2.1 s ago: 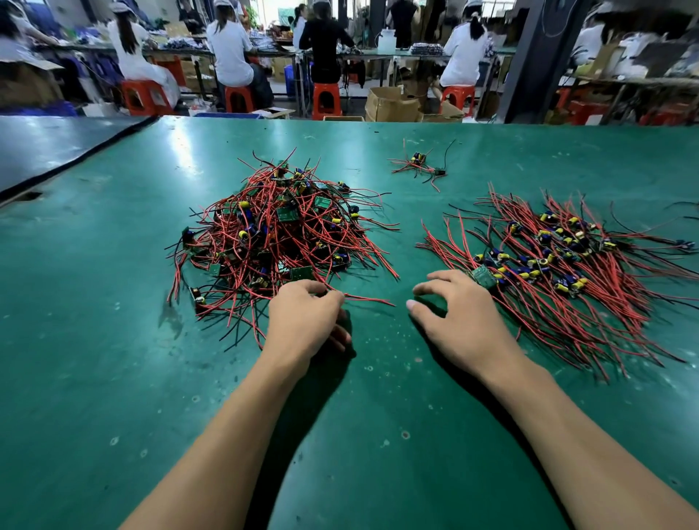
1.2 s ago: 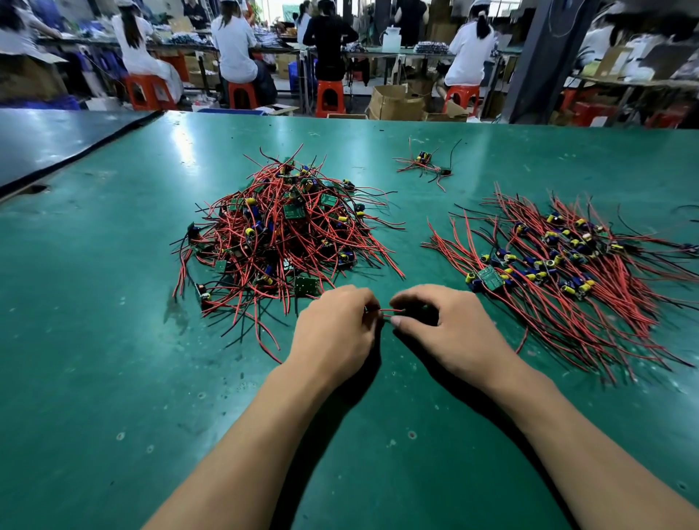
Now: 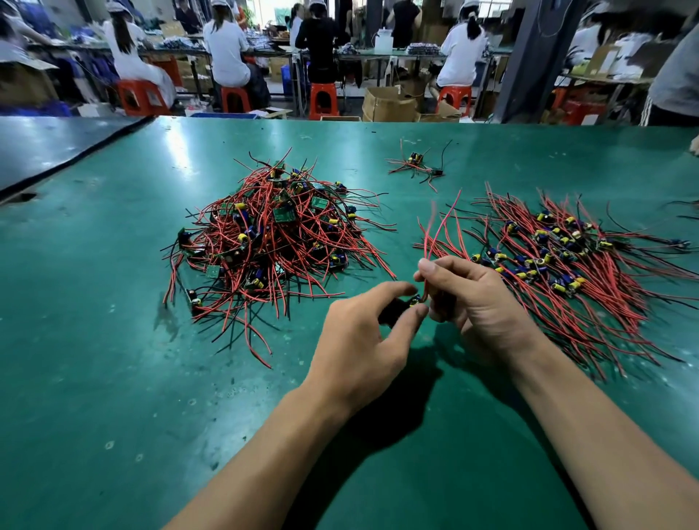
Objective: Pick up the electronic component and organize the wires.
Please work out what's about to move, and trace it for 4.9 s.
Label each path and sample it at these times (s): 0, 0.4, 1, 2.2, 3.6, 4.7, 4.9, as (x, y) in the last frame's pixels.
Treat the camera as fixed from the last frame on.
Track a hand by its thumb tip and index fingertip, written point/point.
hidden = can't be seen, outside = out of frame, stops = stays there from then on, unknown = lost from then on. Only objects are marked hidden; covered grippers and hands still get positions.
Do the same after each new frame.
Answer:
small circuit board with red and black wires: (416, 303) (420, 318) (399, 328) (390, 336) (392, 344) (374, 286) (370, 279)
left hand: (422, 308)/(417, 293) (423, 305)/(440, 314) (404, 307)/(417, 316) (410, 317)/(416, 326) (420, 319)/(422, 329) (373, 274)/(372, 266) (369, 270)/(369, 263)
right hand: (420, 264)/(416, 276) (402, 277)/(412, 280) (390, 295)/(383, 299) (442, 253)/(436, 274) (459, 251)/(453, 264) (360, 345)/(372, 340) (373, 298)/(377, 319)

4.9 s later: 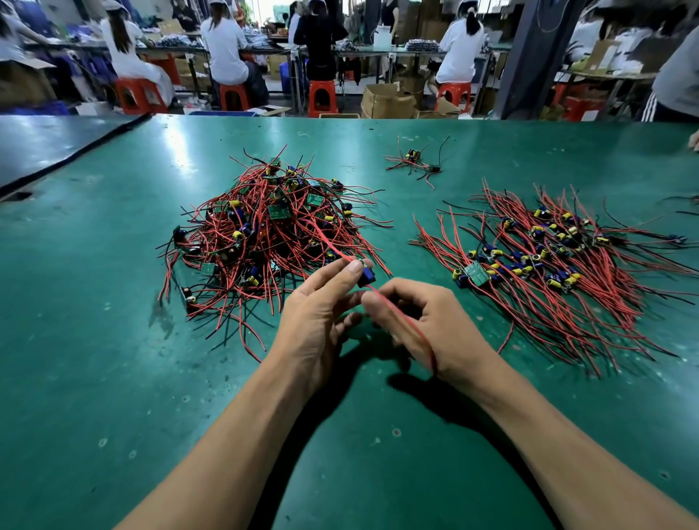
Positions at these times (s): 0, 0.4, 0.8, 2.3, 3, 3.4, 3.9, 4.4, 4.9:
small circuit board with red and black wires: (364, 275) (388, 251) (401, 284) (379, 330) (380, 332) (385, 345) (376, 332) (382, 337) (381, 339)
left hand: (362, 266)/(363, 259) (365, 269)/(365, 253) (371, 290)/(371, 283) (389, 307)/(397, 309) (394, 311)/(402, 315) (399, 322)/(406, 329) (391, 307)/(400, 312) (398, 315)/(404, 322) (399, 315)/(407, 324)
right hand: (365, 295)/(370, 315) (405, 252)/(384, 287) (404, 295)/(406, 276) (382, 295)/(364, 293) (395, 274)/(391, 279) (428, 256)/(427, 260) (380, 284)/(367, 289) (418, 267)/(409, 281) (441, 251)/(430, 268)

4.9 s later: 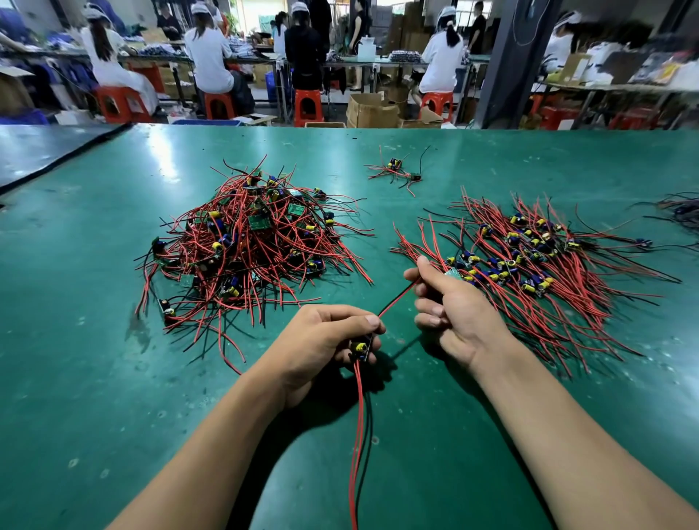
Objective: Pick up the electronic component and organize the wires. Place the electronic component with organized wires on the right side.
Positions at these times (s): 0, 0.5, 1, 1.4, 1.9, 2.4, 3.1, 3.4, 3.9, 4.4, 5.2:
small circuit board with red and black wires: (360, 348) (361, 351) (357, 338) (370, 358) (373, 368) (367, 326) (425, 279) hidden hidden hidden hidden
left hand: (378, 323)/(385, 332) (378, 327)/(384, 336) (367, 314)/(373, 317) (387, 335)/(384, 342) (393, 343)/(391, 351) (328, 273)/(371, 302) (310, 262)/(362, 276) (330, 274)/(344, 280) (319, 298)/(315, 282) (327, 301)/(322, 284) (333, 286)/(327, 261)
right hand: (418, 259)/(408, 276) (433, 254)/(434, 271) (361, 302)/(356, 320) (389, 281)/(381, 291) (418, 265)/(420, 282) (425, 247)/(402, 278) (418, 288)/(422, 259) (388, 292)/(390, 277) (385, 305)/(389, 300) (378, 309)/(378, 308) (382, 304)/(382, 306)

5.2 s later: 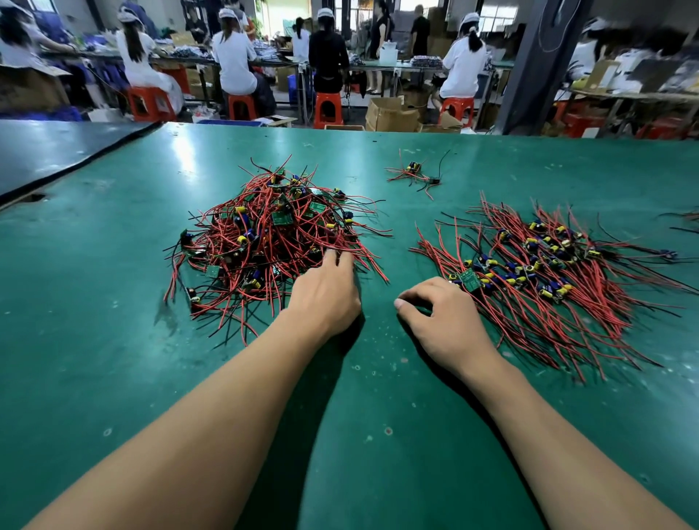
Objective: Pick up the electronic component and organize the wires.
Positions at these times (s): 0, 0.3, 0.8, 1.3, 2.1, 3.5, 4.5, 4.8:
small wired circuit board with blue and yellow parts: hidden hidden (390, 318) (403, 333) (369, 283) stops
small wired circuit board with blue and yellow parts: hidden hidden (382, 273) (380, 277) (404, 268) (387, 330) (386, 342) (382, 342)
left hand: (350, 282)/(345, 258) (352, 288)/(352, 279) (400, 324)/(397, 309) (414, 338)/(414, 306) (367, 309)/(372, 280) (399, 313)/(409, 310) (402, 325)/(408, 331) (401, 325)/(404, 332)
right hand: (397, 302)/(398, 303) (397, 299)/(398, 301) (405, 296)/(400, 294) (394, 299)/(387, 289) (427, 281)/(412, 264) (392, 292)/(395, 295) (421, 270)/(429, 270) (423, 270)/(447, 281)

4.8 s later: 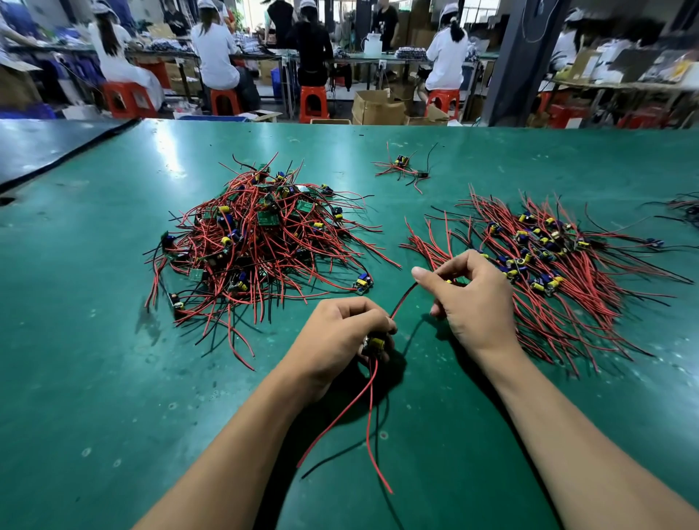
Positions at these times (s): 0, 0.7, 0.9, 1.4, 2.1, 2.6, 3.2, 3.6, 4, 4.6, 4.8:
small wired circuit board with blue and yellow parts: (375, 344) (367, 333) (371, 338) (377, 352) (373, 302) (364, 276) (383, 285) (398, 313) (393, 312) (393, 317) (386, 325)
left hand: (394, 327)/(397, 334) (382, 312)/(388, 318) (389, 318)/(393, 325) (403, 330)/(404, 337) (368, 287)/(377, 283) (361, 276)/(361, 262) (368, 274)/(387, 295) (393, 299)/(396, 302) (388, 302)/(390, 301) (388, 310)/(400, 298) (392, 308)/(399, 307)
right hand: (415, 268)/(440, 279) (386, 284)/(377, 285) (390, 279)/(380, 290) (435, 252)/(421, 264) (394, 282)/(384, 289) (376, 278)/(373, 307) (398, 281)/(399, 291) (382, 285)/(390, 298) (385, 285)/(360, 289) (384, 289)/(395, 290) (380, 292)/(392, 292)

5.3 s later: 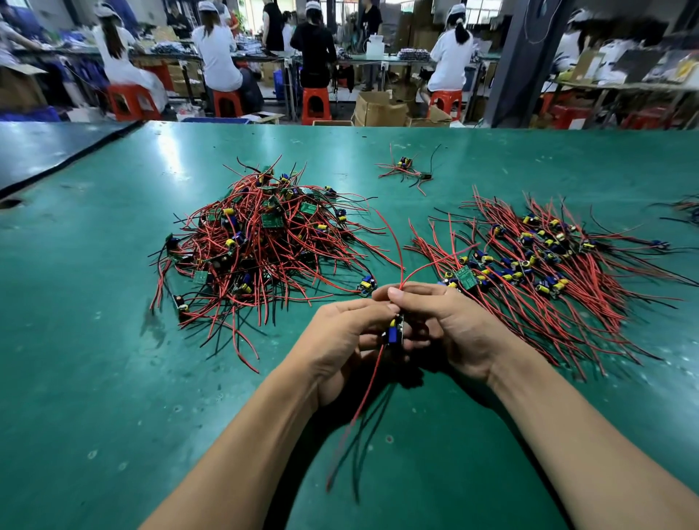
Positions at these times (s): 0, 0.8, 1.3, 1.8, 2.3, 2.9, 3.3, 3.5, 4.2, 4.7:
small wired circuit board with blue and yellow parts: (394, 331) (390, 344) (389, 347) (389, 353) (387, 342) (391, 343) (390, 337) (393, 338) (395, 342) (394, 353)
left hand: (398, 314)/(404, 312) (399, 326)/(402, 330) (401, 331)/(403, 337) (403, 337)/(404, 343) (391, 321)/(398, 325) (397, 323)/(402, 327) (393, 315)/(400, 320) (398, 316)/(403, 321) (403, 326)/(408, 331) (409, 333)/(412, 341)
right hand: (385, 296)/(372, 300) (426, 263)/(442, 278) (448, 251)/(451, 272) (451, 253)/(458, 271) (408, 263)/(381, 285) (395, 277)/(391, 302) (385, 291)/(391, 316) (391, 292)/(382, 310) (414, 272)/(426, 279) (419, 271)/(438, 269)

